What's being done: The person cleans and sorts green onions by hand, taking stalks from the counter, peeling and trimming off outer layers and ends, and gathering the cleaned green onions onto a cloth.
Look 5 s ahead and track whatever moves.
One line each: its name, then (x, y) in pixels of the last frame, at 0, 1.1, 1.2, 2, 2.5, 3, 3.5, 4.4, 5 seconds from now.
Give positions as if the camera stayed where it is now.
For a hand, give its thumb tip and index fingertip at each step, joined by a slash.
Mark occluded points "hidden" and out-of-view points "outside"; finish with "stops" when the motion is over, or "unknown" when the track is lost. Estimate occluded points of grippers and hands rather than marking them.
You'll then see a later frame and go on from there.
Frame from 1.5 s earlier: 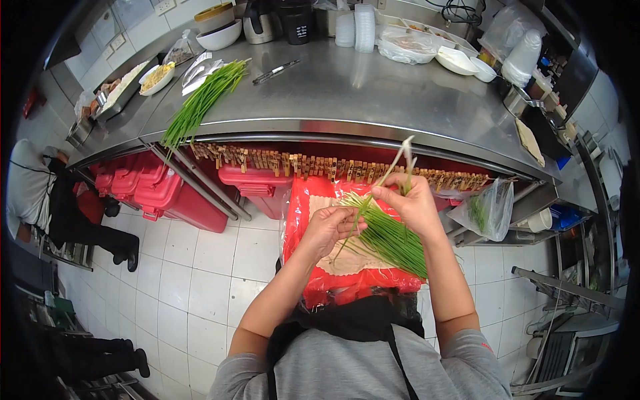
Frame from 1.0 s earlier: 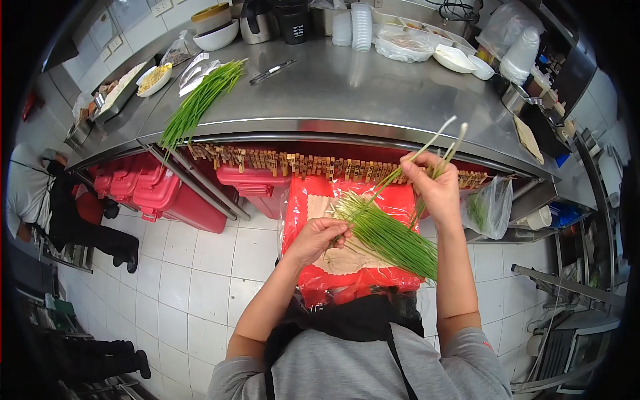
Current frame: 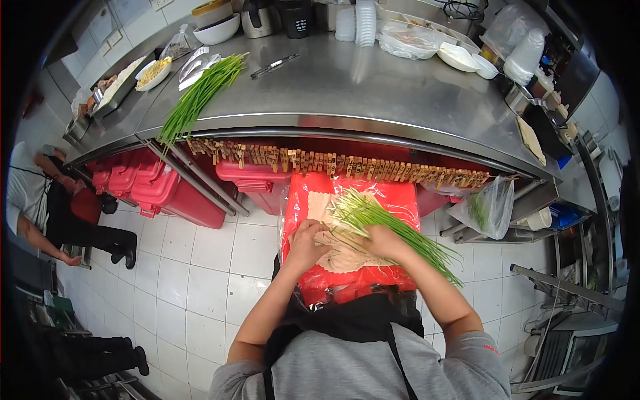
small bunch of green onions: (385, 245) (401, 221) (398, 218) (442, 197) (405, 225) (386, 239) (389, 241) (389, 242) (409, 234)
left hand: (330, 245)/(327, 232) (345, 214)/(359, 218) (358, 219)/(371, 220) (329, 225)/(336, 227) (326, 212)/(328, 206) (327, 229)/(326, 219) (335, 218)/(337, 202) (342, 219)/(344, 217) (318, 221)/(318, 218)
right hand: (362, 240)/(366, 234) (377, 218)/(377, 220) (373, 211)/(374, 213) (430, 194)/(427, 191) (380, 225)/(393, 225) (359, 236)/(363, 231) (361, 229)/(361, 222) (361, 235)/(364, 232) (383, 233)/(386, 235)

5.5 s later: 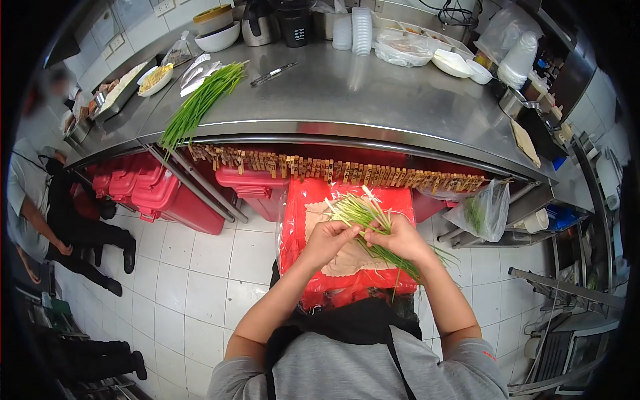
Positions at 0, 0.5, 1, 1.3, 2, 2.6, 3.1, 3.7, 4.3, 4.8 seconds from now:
small bunch of green onions: (390, 241) (383, 234) (380, 209) (410, 185) (474, 181) (473, 180) (392, 211) (373, 217) (347, 210) (272, 158)
left hand: (356, 233)/(360, 226) (341, 214)/(352, 216) (361, 195)/(369, 198) (364, 211)/(369, 207) (333, 226)/(341, 224) (332, 232)/(332, 236) (370, 208)/(378, 206) (359, 191)/(366, 173) (338, 180)/(356, 192) (235, 105)/(247, 118)
right hand: (368, 235)/(371, 236) (362, 222)/(362, 223) (361, 184)/(359, 188) (398, 148)/(391, 152) (493, 139)/(481, 134) (491, 152)/(477, 153) (373, 184)/(373, 184) (358, 195)/(360, 211) (330, 216)/(349, 222) (310, 205)/(332, 213)

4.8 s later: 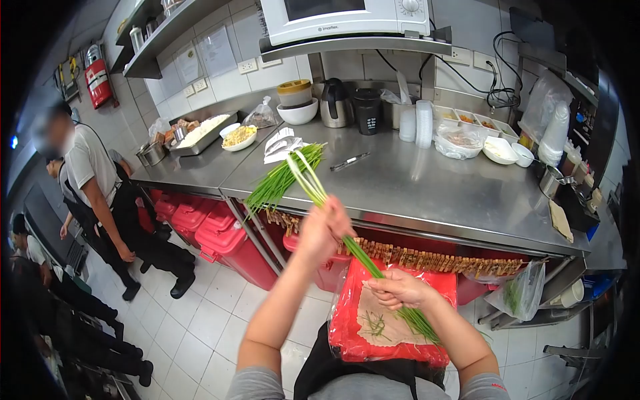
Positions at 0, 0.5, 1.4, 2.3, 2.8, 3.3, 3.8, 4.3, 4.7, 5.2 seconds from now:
small bunch of green onions: (350, 243) (288, 162) (285, 167) hidden hidden hidden hidden hidden hidden hidden
few thin green onion stalks: hidden hidden hidden hidden (420, 313) (427, 312) (419, 321) (413, 325) (411, 326) (407, 330)
left hand: (327, 195)/(335, 208) (312, 151)/(295, 143) (306, 157)/(282, 146) (421, 296)/(419, 257) (396, 341)/(395, 325) (395, 305)/(396, 301) (393, 303)/(396, 296) (394, 311)/(395, 309) stops
right hand: (373, 283)/(389, 291) (453, 183)/(459, 190) (452, 185)/(458, 191) (418, 265)/(392, 263) (404, 308)/(407, 302) (412, 304)/(414, 304) (406, 316)/(403, 310) stops

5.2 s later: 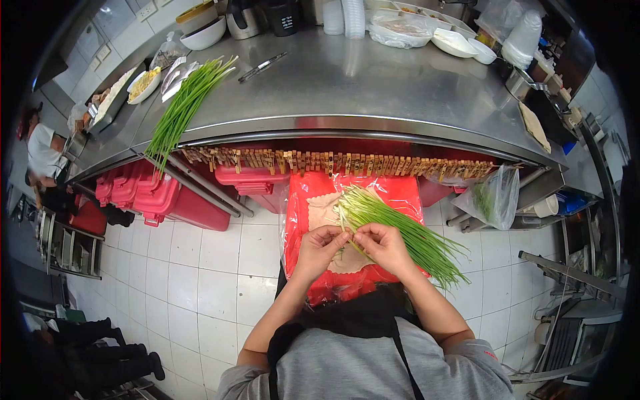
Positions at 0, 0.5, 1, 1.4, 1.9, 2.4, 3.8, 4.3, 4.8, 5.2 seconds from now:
few thin green onion stalks: (368, 255) (393, 242) (383, 247) (378, 246) (352, 231) (347, 225) (381, 241) (385, 246) (386, 247) (380, 241)
left hand: (344, 234)/(347, 232) (332, 231)/(325, 222) (308, 206)/(317, 208) (338, 220)/(341, 221) (328, 211)/(354, 217) (337, 220)/(346, 217) (323, 233)/(321, 230) (344, 231)/(349, 230) (329, 216)/(334, 214) (344, 226)/(348, 224)
right hand: (357, 238)/(357, 237) (375, 228)/(373, 230) (366, 237)/(362, 243) (362, 235)/(360, 239) (356, 207)/(350, 206) (355, 200)/(352, 198) (362, 233)/(367, 232) (360, 240)/(363, 242) (361, 243)/(364, 239) (354, 232)/(358, 229)

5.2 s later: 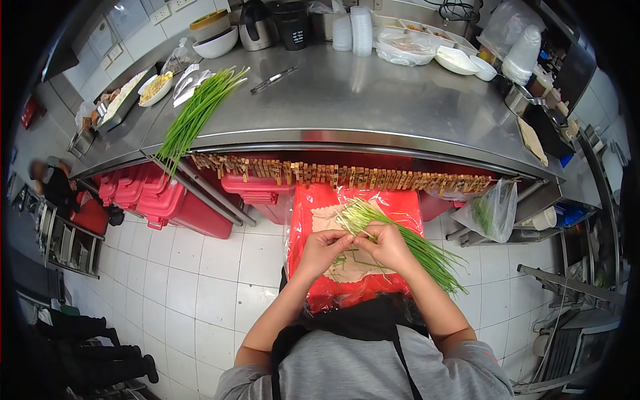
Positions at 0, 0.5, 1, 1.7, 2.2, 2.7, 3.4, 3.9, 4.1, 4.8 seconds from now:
few thin green onion stalks: (382, 251) (386, 253) (387, 253) (385, 253) (393, 255) (390, 258) (387, 259) (395, 257) stops
left hand: (347, 235)/(351, 234) (326, 221)/(329, 219) (350, 247)/(351, 241) (350, 248)/(353, 241) (323, 224)/(324, 220) (351, 247)/(353, 243) (350, 243)/(350, 240) (323, 231)/(323, 225) (350, 248)/(351, 230) (319, 234)/(318, 238)
right hand: (357, 242)/(361, 239) (361, 250)/(366, 248) (361, 254)/(366, 250) (360, 254)/(364, 249) (368, 253)/(373, 253) (366, 255)/(369, 257) (367, 250)/(368, 255) (381, 244)/(380, 249) (379, 244)/(377, 249) (377, 241)/(374, 247)

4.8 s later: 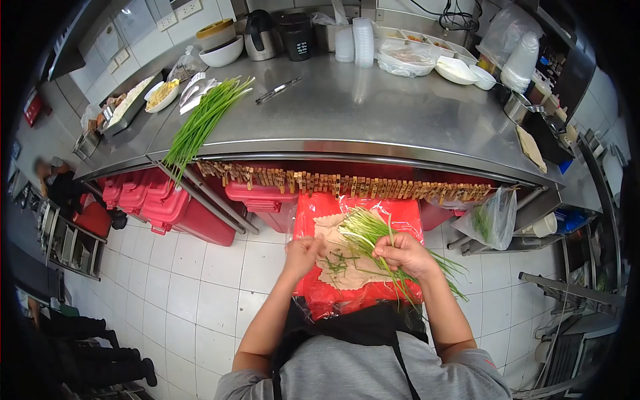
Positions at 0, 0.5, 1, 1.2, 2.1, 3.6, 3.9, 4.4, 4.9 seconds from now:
few thin green onion stalks: (392, 264) (390, 260) (381, 254) (381, 254) (396, 200) (394, 203) (391, 208) (401, 203) (422, 197)
left hand: (321, 242)/(319, 246) (345, 273)/(349, 258) (360, 248)/(359, 246) (355, 246)/(356, 243) (353, 249)/(363, 248) (343, 245)/(355, 239) (343, 241)/(348, 230) (347, 246)/(357, 244) (339, 250)/(344, 254)
right hand: (377, 248)/(374, 254) (371, 235)/(364, 243) (362, 229)/(362, 228) (363, 227)/(363, 225) (407, 173)/(401, 173) (405, 178)/(398, 178) (399, 183)/(394, 183) (421, 172)/(413, 175) (459, 163)/(451, 162)

